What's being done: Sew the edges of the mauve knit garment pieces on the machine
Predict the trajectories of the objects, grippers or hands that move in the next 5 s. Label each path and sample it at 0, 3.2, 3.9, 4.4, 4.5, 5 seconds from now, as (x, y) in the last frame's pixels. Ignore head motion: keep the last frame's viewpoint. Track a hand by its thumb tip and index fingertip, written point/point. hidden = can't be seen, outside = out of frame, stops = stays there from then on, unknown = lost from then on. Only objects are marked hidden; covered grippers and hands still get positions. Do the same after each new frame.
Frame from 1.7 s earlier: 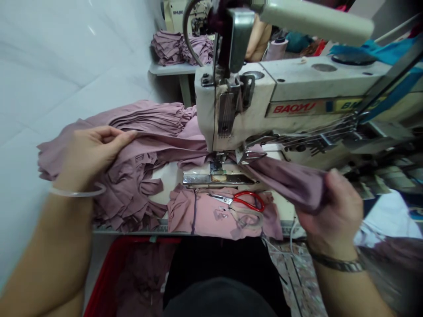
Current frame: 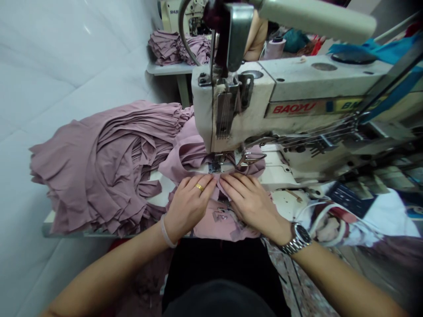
mauve knit garment piece: hidden (185, 140) (194, 157) stops
left hand: (208, 192)/(218, 179) (154, 156)/(161, 149) (209, 193)/(216, 177) stops
right hand: (231, 195)/(220, 180) (286, 142)/(275, 142) (231, 196)/(222, 180) (227, 193)/(221, 178) (228, 193)/(220, 178) (223, 195)/(218, 182)

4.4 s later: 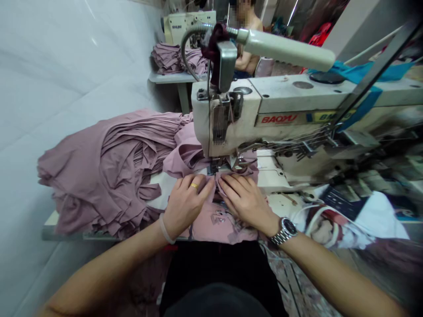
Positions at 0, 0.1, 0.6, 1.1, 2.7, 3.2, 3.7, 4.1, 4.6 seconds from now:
mauve knit garment piece: (192, 164) (192, 164) (193, 164) (192, 162) (186, 149) hidden hidden hidden hidden
mauve knit garment piece: hidden hidden hidden hidden (96, 141) (141, 145) (181, 148) (183, 156) (194, 167)
left hand: (205, 192)/(215, 179) (206, 192)/(214, 179) (208, 193)/(215, 180) (207, 189)/(214, 175) (159, 117)/(154, 117) unknown
right hand: (225, 196)/(219, 182) (226, 196)/(218, 182) (221, 197)/(216, 185) (218, 188)/(216, 174) unknown

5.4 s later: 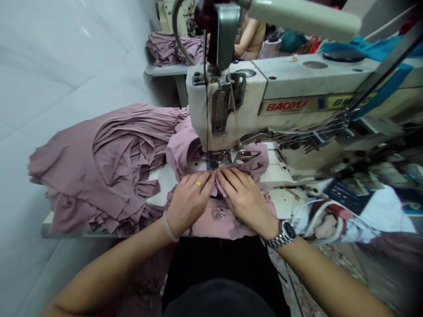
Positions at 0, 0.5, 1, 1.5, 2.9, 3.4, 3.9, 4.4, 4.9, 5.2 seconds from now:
mauve knit garment piece: (190, 161) (190, 160) (189, 158) (192, 155) (187, 137) hidden hidden hidden hidden hidden
mauve knit garment piece: hidden hidden hidden hidden (85, 139) (125, 138) (182, 148) (186, 154) (190, 160) (189, 160)
left hand: (209, 189)/(215, 176) (207, 189)/(215, 174) (206, 185)/(214, 171) (205, 187)/(214, 178) (159, 115)/(159, 111) (192, 111)/(194, 111) (145, 162)/(148, 157) (128, 144)/(125, 153) (202, 187)/(209, 179) (203, 185)/(212, 175)

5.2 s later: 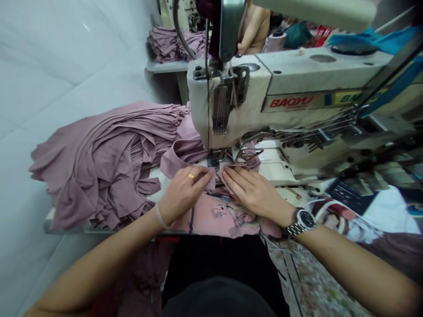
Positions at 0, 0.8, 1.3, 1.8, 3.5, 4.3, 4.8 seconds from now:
mauve knit garment piece: hidden hidden hidden hidden (123, 126) (184, 148) (194, 153)
left hand: (203, 184)/(212, 174) (208, 188)/(217, 174) (208, 182)/(215, 168) (208, 185)/(214, 178) (181, 104)/(182, 106) (140, 164)/(134, 166) (212, 189)/(212, 174)
right hand: (233, 189)/(223, 176) (225, 188)/(218, 173) (219, 183)/(215, 168) (221, 184)/(215, 178) (242, 152)/(243, 155) (286, 159)/(278, 159) (234, 186)/(225, 170)

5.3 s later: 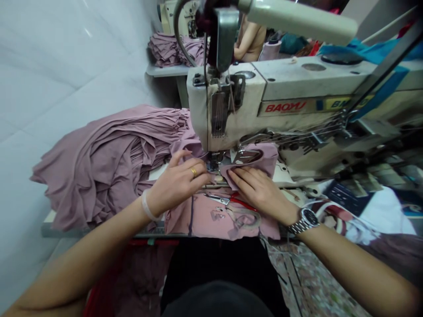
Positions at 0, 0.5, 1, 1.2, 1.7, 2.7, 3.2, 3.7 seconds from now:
left hand: (208, 182)/(216, 180) (209, 172)/(201, 167) (203, 188)/(209, 178) (204, 187)/(211, 173) (207, 189)/(213, 176) (205, 189)/(214, 175) (207, 183)/(213, 171) (206, 185)/(215, 178)
right hand: (240, 187)/(229, 174) (232, 187)/(221, 173) (228, 188)/(220, 177) (226, 189)/(218, 177) (225, 188)/(216, 179) (223, 190)/(214, 179) (217, 184)/(214, 169) (220, 183)/(214, 177)

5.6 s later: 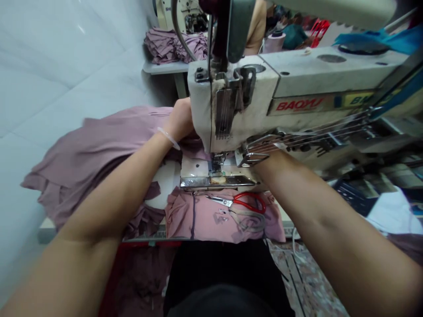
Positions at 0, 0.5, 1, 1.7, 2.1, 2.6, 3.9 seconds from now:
mauve knit garment piece: (129, 132) (187, 156) (185, 159) (195, 161) stops
left hand: (196, 111)/(197, 114) (151, 174)/(156, 170) (125, 147)/(138, 152) (197, 190)/(209, 183) (199, 191)/(210, 182) (202, 189)/(213, 177) (209, 187)/(215, 175)

